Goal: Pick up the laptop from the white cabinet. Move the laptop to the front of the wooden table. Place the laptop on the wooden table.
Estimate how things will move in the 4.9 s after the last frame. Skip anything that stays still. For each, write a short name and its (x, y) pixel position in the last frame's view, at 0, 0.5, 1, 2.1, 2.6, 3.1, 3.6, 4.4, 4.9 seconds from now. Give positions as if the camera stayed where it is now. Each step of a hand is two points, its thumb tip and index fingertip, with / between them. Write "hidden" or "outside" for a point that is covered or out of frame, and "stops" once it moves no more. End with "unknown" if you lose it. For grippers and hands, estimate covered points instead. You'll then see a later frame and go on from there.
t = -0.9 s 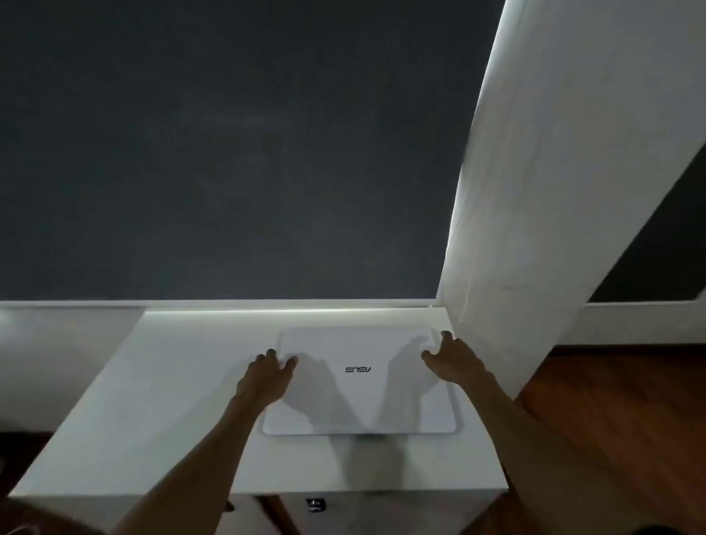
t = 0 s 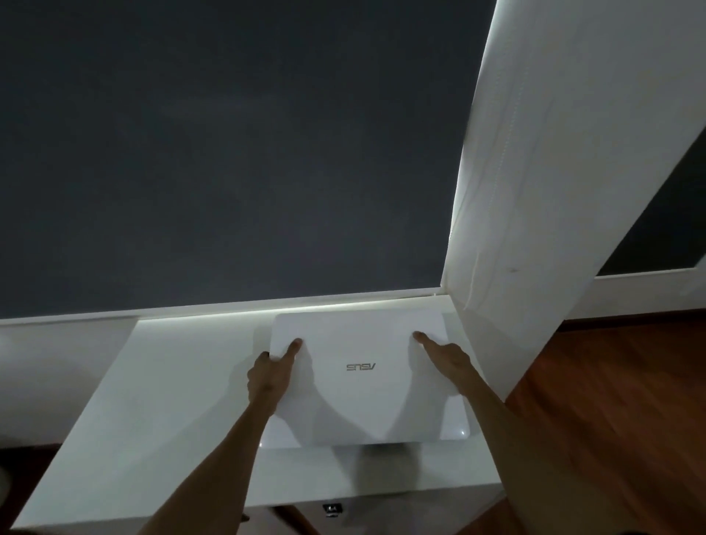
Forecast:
white ASUS laptop: (362, 376) (441, 293) outside hidden hidden outside outside outside outside
left hand: (298, 339)/(268, 355) (368, 242)/(349, 263) outside/(650, 274) unknown
right hand: (415, 330)/(436, 352) (524, 255)/(543, 277) outside unknown

